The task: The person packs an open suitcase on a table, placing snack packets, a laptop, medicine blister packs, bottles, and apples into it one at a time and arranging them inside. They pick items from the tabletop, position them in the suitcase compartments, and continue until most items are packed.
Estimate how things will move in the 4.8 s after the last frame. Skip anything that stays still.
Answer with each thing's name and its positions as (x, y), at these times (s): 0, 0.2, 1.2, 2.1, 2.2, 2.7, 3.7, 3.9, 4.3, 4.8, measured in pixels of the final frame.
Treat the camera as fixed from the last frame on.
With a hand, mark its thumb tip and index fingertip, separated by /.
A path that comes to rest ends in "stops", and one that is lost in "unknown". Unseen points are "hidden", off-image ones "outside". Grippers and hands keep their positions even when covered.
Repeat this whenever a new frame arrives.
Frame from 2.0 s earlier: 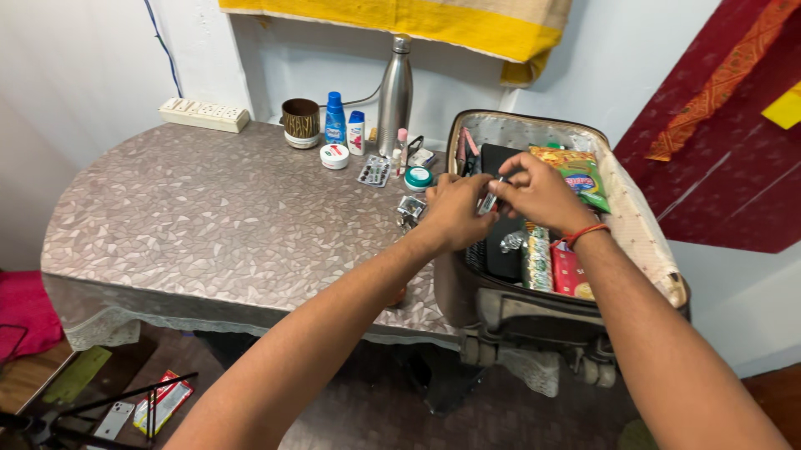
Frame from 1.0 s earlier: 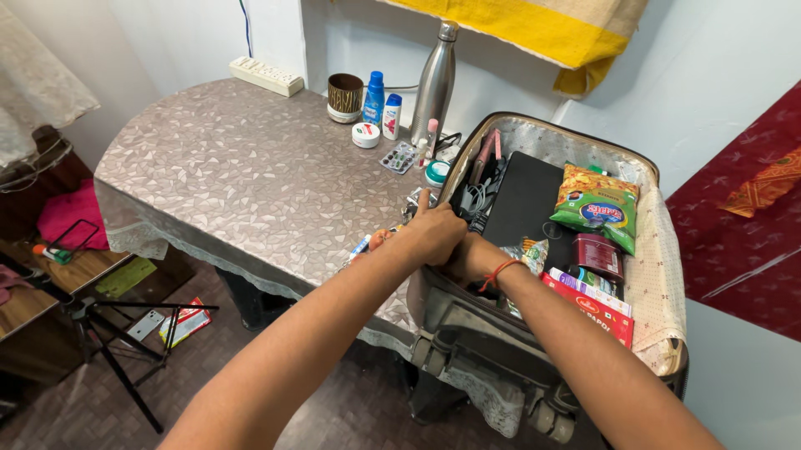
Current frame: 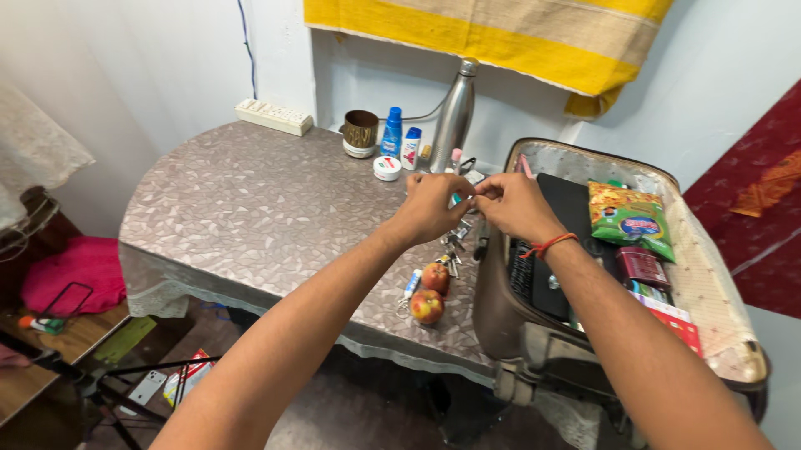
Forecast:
white shampoo bottle with blue cap: (411, 149) (411, 149) (411, 149) (411, 149) (411, 149) (414, 155) (424, 122) (428, 127) (435, 130) (460, 159)
left hand: (469, 206)/(469, 199) (443, 202)/(442, 197) (378, 187)/(376, 175) (403, 170)/(407, 146) (407, 173)/(411, 148) (406, 186)/(414, 160) (421, 139)/(418, 117) (428, 142)/(423, 126) (437, 152)/(425, 135) (464, 181)/(450, 157)
right hand: (473, 200)/(475, 197) (446, 199)/(447, 195) (387, 183)/(392, 177) (418, 158)/(430, 136) (418, 160)/(430, 136) (417, 162)/(427, 144) (428, 130)/(432, 101) (434, 134)/(435, 104) (430, 134)/(435, 109) (449, 164)/(470, 133)

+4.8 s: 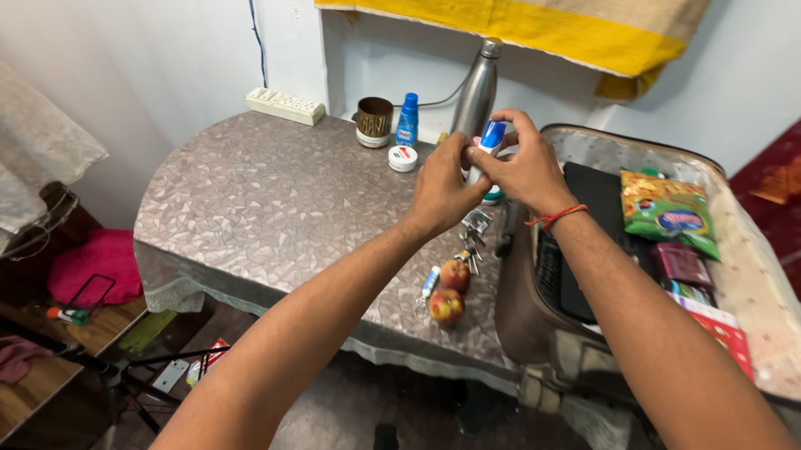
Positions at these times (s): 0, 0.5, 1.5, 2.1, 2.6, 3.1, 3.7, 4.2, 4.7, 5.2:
white shampoo bottle with blue cap: (484, 150) (580, 193) (575, 305) hidden hidden hidden hidden hidden hidden hidden
red-yellow apple: (446, 306) (446, 306) (446, 306) (446, 306) (446, 306) (446, 306) (446, 306) (446, 306) (449, 300) (520, 218)
left hand: (489, 174)/(473, 148) (573, 215)/(554, 185) (556, 324)/(547, 306) (519, 320)/(514, 315) (527, 318)/(528, 312) (572, 281)/(566, 269) (452, 246)/(452, 231) (438, 292)/(434, 272) (439, 293)/(440, 281) (500, 213)/(497, 194)
right hand: (471, 155)/(495, 121) (576, 176)/(590, 143) (578, 298)/(578, 276) (572, 337)/(562, 329) (572, 336)/(566, 323) (587, 290)/(576, 293) (476, 245)/(479, 233) (443, 297)/(463, 279) (438, 307)/(456, 286) (500, 227)/(524, 198)

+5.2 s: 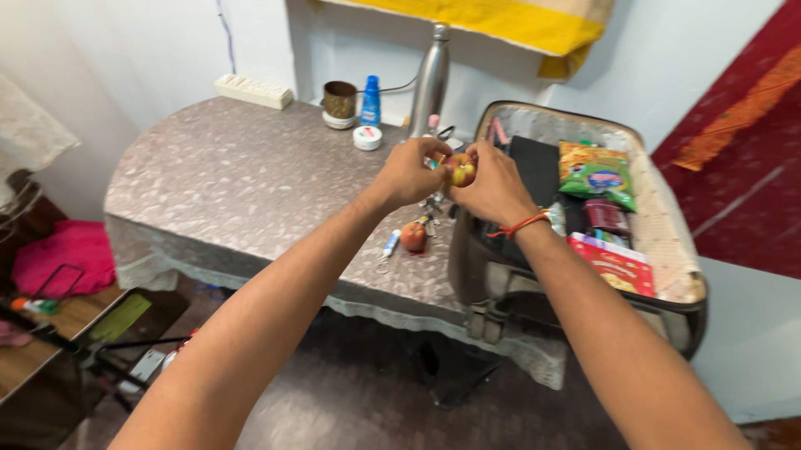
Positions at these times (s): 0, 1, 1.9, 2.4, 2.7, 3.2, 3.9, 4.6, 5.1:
red-yellow apple: (461, 170) hidden (654, 298) stops
red apple: (414, 236) (414, 236) (414, 236) (414, 236) (409, 243) (407, 227) (485, 166) (627, 248) (608, 274)
left hand: (448, 172)/(446, 157) (621, 297)/(634, 288) (444, 198)/(447, 189) (413, 222)/(411, 209) (409, 241)/(405, 223) (408, 230)/(403, 208) (492, 170)/(488, 152) (618, 245)/(612, 237) (595, 272)/(589, 263)
right hand: (448, 184)/(468, 159) (642, 311)/(645, 290) (450, 205)/(450, 187) (416, 233)/(423, 211) (414, 252)/(417, 235) (411, 239)/(413, 235) (480, 184)/(484, 154) (610, 265)/(613, 243) (612, 290)/(610, 273)

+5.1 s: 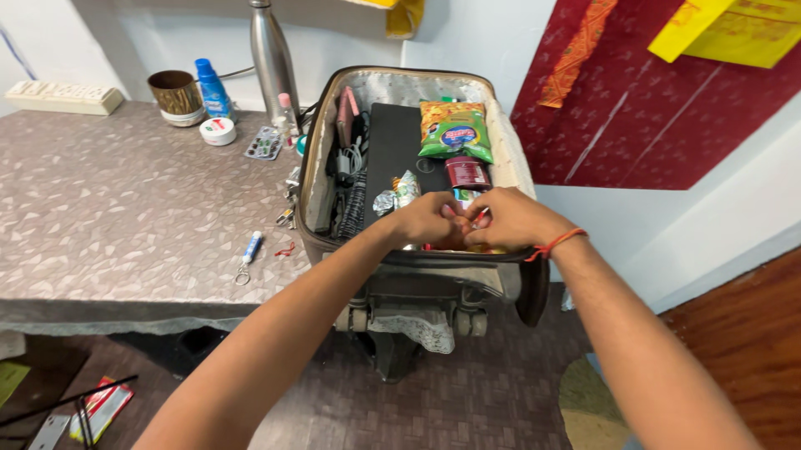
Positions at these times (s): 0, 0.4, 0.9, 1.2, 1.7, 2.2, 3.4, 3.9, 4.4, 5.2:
red apple: (464, 228) hidden hidden hidden hidden (461, 244) stops
blue and white tube keychain: (252, 249) (252, 249) (252, 249) (252, 249) (252, 249) (252, 249) (265, 253) (247, 196) (328, 116) (457, 202)
left hand: (460, 226)/(458, 218) (461, 242)/(459, 230) (455, 244)/(458, 229) (455, 244)/(464, 228) (452, 242)/(459, 222) (416, 204)/(425, 188) (274, 270)/(274, 253) (252, 193)/(256, 190) (339, 122)/(345, 117) (455, 213)/(454, 197)
right hand: (469, 242)/(470, 225) (467, 252)/(472, 237) (459, 255)/(467, 246) (456, 257)/(464, 243) (456, 252)/(456, 241) (419, 220)/(417, 206) (286, 262)/(269, 237) (263, 206)/(266, 202) (344, 126)/(355, 127) (492, 214)/(483, 204)

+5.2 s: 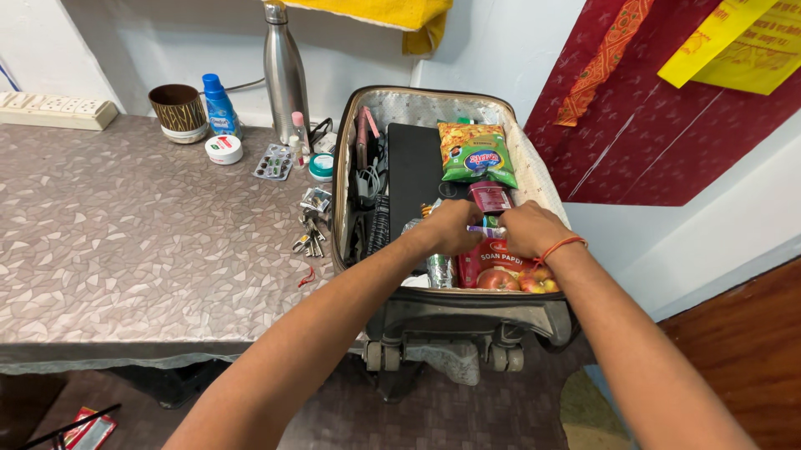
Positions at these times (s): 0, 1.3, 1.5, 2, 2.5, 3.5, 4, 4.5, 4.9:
blue and white tube keychain: (487, 230) (503, 232) stops
round white cream jar: (224, 149) (224, 149) (224, 149) (224, 149) (224, 149) (224, 152) (221, 159) (228, 165) (227, 175)
left hand: (480, 239)/(477, 222) (282, 184)/(281, 172) (247, 203)/(248, 192) (213, 198)/(215, 187) (214, 188)/(215, 179) (223, 169)/(217, 154) (228, 172)/(220, 156) (232, 179)/(224, 158) (237, 189)/(229, 176)
right hand: (516, 239)/(505, 228) (297, 184)/(298, 176) (254, 204)/(256, 199) (214, 195)/(216, 189) (218, 181)/(227, 169) (228, 177)/(261, 154) (221, 182)/(256, 157) (232, 184)/(255, 163) (233, 189)/(247, 165)

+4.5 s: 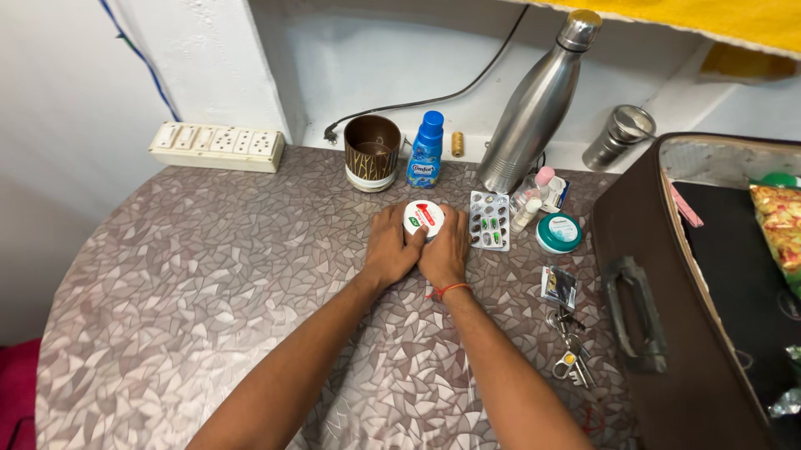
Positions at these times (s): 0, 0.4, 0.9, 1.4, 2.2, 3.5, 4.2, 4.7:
round white cream jar: (423, 219) (420, 230) (416, 246) (428, 263) (662, 378) outside outside hidden
left hand: (423, 232)/(406, 201) (423, 242)/(406, 219) (426, 255)/(396, 229) (422, 256)/(404, 227) (628, 339)/(591, 285) (751, 302)/(723, 289) (800, 285)/(750, 261) (725, 299)/(688, 265)
right hand: (413, 232)/(443, 206) (416, 239)/(434, 211) (412, 259)/(426, 224) (417, 272)/(439, 225) (627, 382)/(642, 295) (796, 338)/(774, 275) (790, 282)/(778, 245) (742, 303)/(714, 271)

